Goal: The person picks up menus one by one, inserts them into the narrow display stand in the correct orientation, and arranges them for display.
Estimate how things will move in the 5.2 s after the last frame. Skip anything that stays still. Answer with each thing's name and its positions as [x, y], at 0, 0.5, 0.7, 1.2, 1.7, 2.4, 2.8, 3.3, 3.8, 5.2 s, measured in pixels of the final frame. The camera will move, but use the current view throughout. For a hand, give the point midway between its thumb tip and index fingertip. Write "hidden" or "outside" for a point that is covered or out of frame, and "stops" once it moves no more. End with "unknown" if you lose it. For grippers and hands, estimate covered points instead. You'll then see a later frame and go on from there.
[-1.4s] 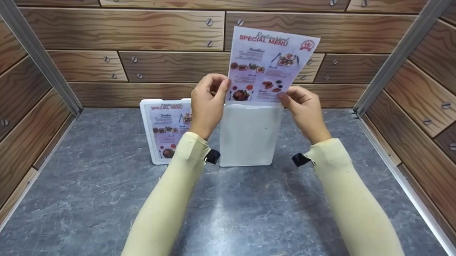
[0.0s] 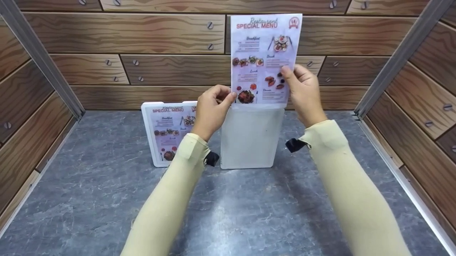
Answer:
left hand: [241, 99] [240, 97] [240, 97] [239, 99] [235, 106] [235, 105] [235, 106] [238, 105] [239, 104] [236, 107]
right hand: [285, 74] [288, 74] [287, 75] [288, 76] [287, 78] [287, 78] [286, 77] [286, 77] [288, 79] [288, 83]

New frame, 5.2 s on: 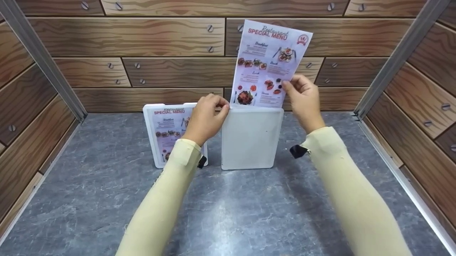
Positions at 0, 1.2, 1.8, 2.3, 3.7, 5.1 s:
restaurant special menu sheet: [268, 66] [261, 91] [255, 101] [253, 112] [251, 129] [250, 137]
left hand: [235, 110] [236, 100] [237, 101] [236, 107] [237, 106] [232, 126]
right hand: [286, 86] [279, 99] [281, 101] [281, 106] [281, 106] [285, 125]

